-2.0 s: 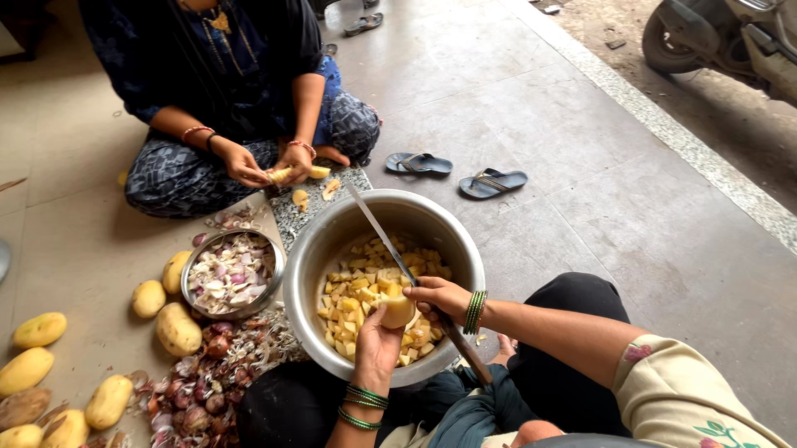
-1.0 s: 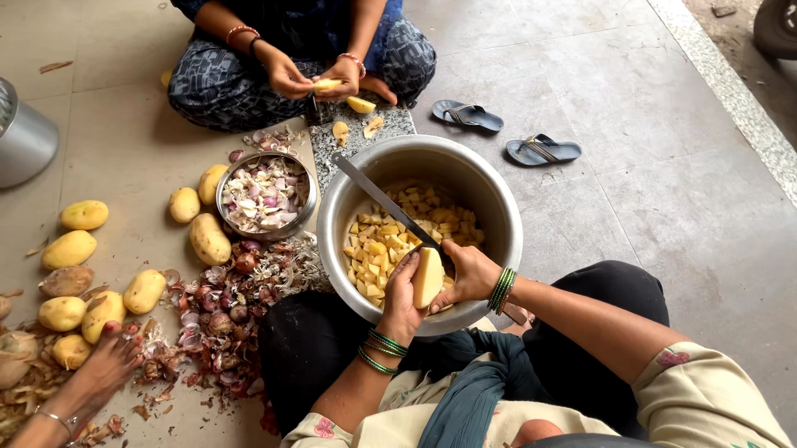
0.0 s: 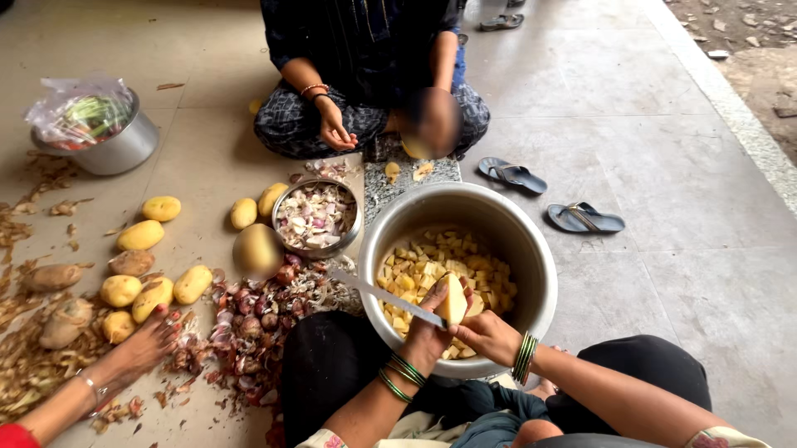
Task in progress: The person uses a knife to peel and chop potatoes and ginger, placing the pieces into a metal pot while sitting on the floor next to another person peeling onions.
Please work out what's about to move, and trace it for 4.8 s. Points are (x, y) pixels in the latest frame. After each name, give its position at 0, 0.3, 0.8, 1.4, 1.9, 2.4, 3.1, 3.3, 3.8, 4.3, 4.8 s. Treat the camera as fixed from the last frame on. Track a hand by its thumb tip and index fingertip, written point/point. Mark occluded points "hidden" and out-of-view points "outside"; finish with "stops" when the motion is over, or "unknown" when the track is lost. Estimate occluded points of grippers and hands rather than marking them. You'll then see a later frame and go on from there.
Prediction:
long knife with dark handle: (417, 311) (453, 286) (466, 258) (448, 263) (450, 263) (452, 249) (448, 262) (447, 263) (465, 265) (475, 266) (452, 276)
peeled potato piece: (453, 300) (448, 294) (454, 299) (451, 300) (454, 304) (457, 307) (450, 314) (450, 313) (454, 312) (456, 316) (458, 324)
left hand: (441, 283)/(449, 277) (447, 286)/(445, 265) (458, 288)/(452, 265) (454, 289)/(451, 270) (456, 291)/(454, 273) (456, 294)/(457, 276) (452, 290)/(460, 277) (450, 286)/(459, 277) (454, 287)/(458, 281) (457, 290)/(465, 285) (462, 295)/(466, 286)
right hand: (450, 328)/(465, 343) (479, 295)/(480, 319) (477, 305)/(484, 296) (479, 290)/(476, 304) (474, 292)/(475, 304) (469, 300)/(472, 294) (468, 295)/(475, 304) (470, 293)/(480, 307) (482, 277)/(498, 305) (480, 295)/(477, 297) (471, 303)/(481, 316)

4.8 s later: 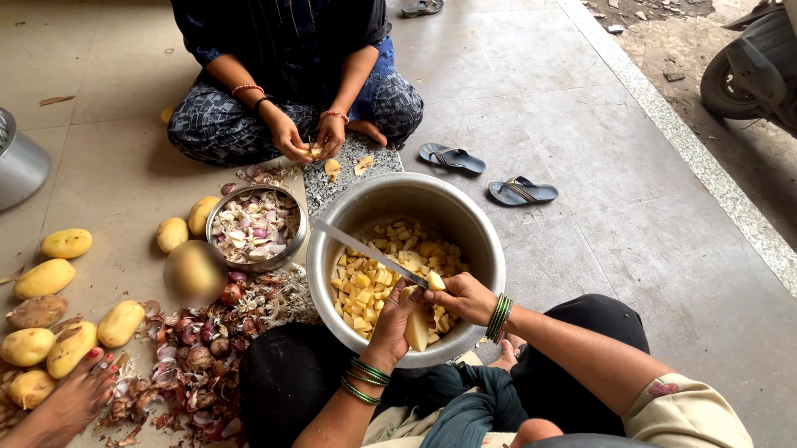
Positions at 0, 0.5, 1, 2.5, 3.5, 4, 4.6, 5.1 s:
long knife with dark handle: (405, 273) (408, 263) (402, 273) (405, 251) (409, 282) (426, 258) (412, 263) (420, 257)
peeled potato piece: (417, 320) (420, 321) (418, 311) (423, 288) (421, 271) (419, 292) stops
left hand: (417, 290)/(420, 281) (420, 294)/(425, 287) (423, 291)/(420, 283) (428, 290)/(426, 271) (409, 283)/(405, 245) (413, 283)/(414, 269) (409, 283)/(420, 275) (409, 282)/(426, 275)
right hand: (427, 296)/(438, 307) (428, 306)/(437, 298) (432, 288)/(445, 315) (422, 332)/(436, 283) (429, 287)/(451, 305) (441, 277)/(442, 295) (432, 285)/(447, 301) (431, 288)/(432, 288)

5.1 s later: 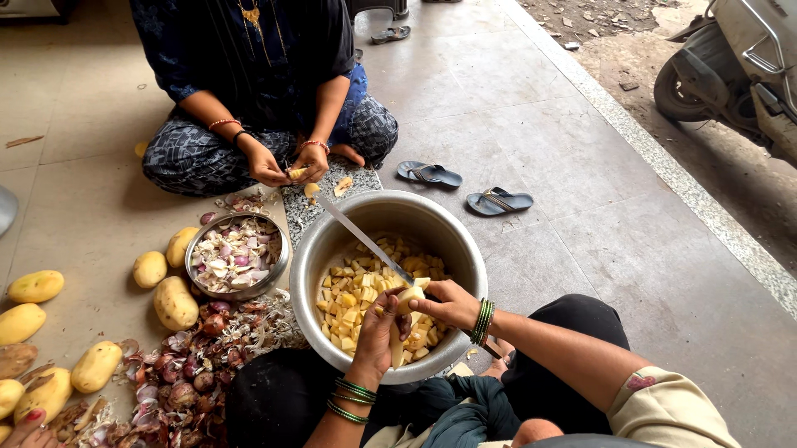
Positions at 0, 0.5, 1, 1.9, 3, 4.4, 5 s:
peeled potato piece: (402, 311) (398, 313) (407, 311) (415, 306) (402, 304) (397, 299) (406, 292)
left hand: (391, 298)/(407, 290) (388, 294)/(396, 288) (409, 301)/(414, 292) (413, 304)/(415, 293) (402, 307)/(400, 298) (395, 298)/(393, 284) (402, 305)/(406, 290)
right hand: (413, 302)/(415, 303) (414, 296)/(427, 314) (414, 296)/(415, 307) (418, 304)/(418, 302) (414, 301)/(419, 308) (416, 299)/(416, 299) (422, 290)/(439, 310)

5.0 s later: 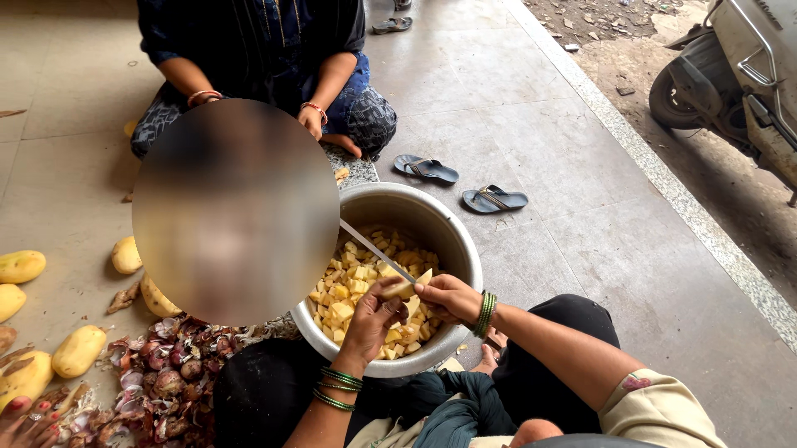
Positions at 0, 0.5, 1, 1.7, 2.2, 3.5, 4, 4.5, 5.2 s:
long knife with dark handle: (401, 271) (399, 272) (405, 271) (400, 278) (399, 292) (482, 281) (476, 273) (472, 274) (448, 251)
peeled potato half: hidden hidden hidden hidden (390, 322) (390, 322) (372, 283) (357, 248) (380, 261)
left hand: (398, 299)/(402, 284) (407, 301)/(402, 290) (404, 301)/(403, 291) (405, 301)/(403, 296) (388, 299)/(387, 291) (370, 345)/(374, 325) (384, 295)/(381, 275) (356, 271)/(336, 245) (382, 275)/(360, 255)
right hand: (418, 285)/(433, 305) (414, 291)/(421, 313) (415, 294)/(409, 303) (409, 303)/(415, 314) (411, 290)/(430, 316) (485, 250)/(484, 291) (485, 252)/(481, 292) (480, 256)/(477, 296) (464, 260)/(464, 287)

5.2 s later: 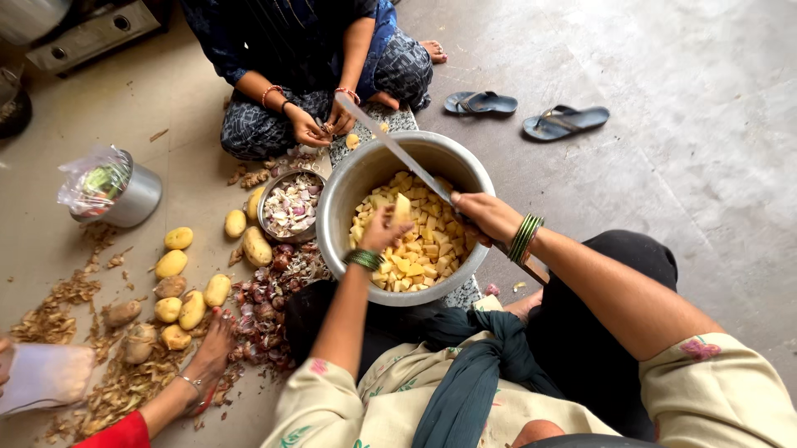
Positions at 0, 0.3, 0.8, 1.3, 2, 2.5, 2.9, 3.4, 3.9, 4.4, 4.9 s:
long knife with dark handle: (438, 190) (422, 214) (393, 203) (405, 205) (404, 214) (400, 228) (398, 242) (413, 249) (416, 235) (428, 219) (437, 183)
peeled potato half: (401, 210) (426, 236) (390, 245) (390, 237) (391, 253) (385, 241) (386, 246) (385, 267) (258, 265) (287, 262) (365, 222)
left hand: (411, 224)/(398, 209) (435, 248)/(432, 233) (423, 257)/(411, 234) (424, 254)/(397, 213) (420, 277)/(411, 228) (419, 261)/(397, 218) (423, 262)/(415, 237) (410, 259)/(410, 239) (253, 268)/(256, 255) (285, 258)/(289, 250) (388, 231)/(365, 204)
right hand: (454, 196)/(462, 223) (444, 257)/(463, 225) (424, 269)/(433, 231) (437, 231)/(447, 202) (445, 282)/(434, 226) (427, 254)/(437, 248) (429, 256)/(446, 259) (450, 237)/(466, 258) (452, 225)/(457, 259) (444, 211)/(456, 244) (443, 243)/(452, 198)

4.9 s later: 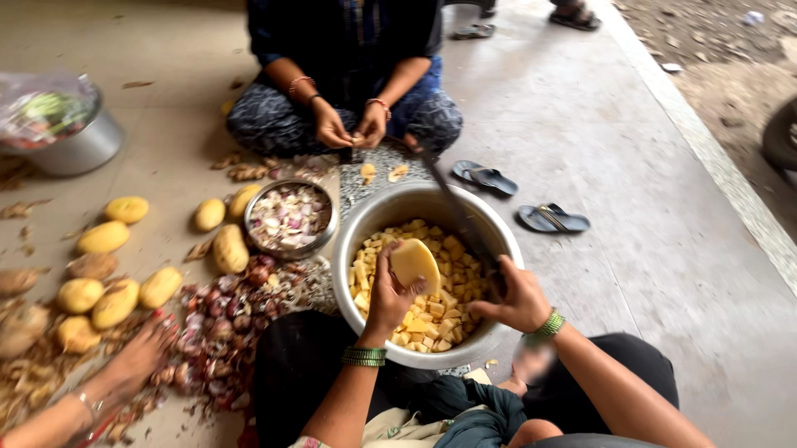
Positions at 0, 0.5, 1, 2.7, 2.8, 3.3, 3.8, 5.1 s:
long knife with dark handle: (479, 244) (451, 254) (408, 276) (636, 185) (669, 168) (596, 201) (482, 275) (462, 264)
peeled potato half: (415, 266) (460, 312) (447, 299) (310, 271) (289, 268) (358, 263) (455, 316) (456, 325)
left hand: (426, 279)/(400, 241) (449, 288)/(463, 284) (450, 293)/(449, 275) (301, 269)/(300, 251) (278, 264)/(275, 247) (346, 249)/(344, 244) (454, 297)/(458, 288) (453, 299)/(466, 293)
right hand: (472, 305)/(490, 263) (470, 349)/(479, 292) (456, 334)/(455, 309) (609, 224)/(580, 223) (655, 206)/(615, 218) (587, 215)/(569, 230) (483, 298)/(479, 302) (464, 315)/(467, 307)

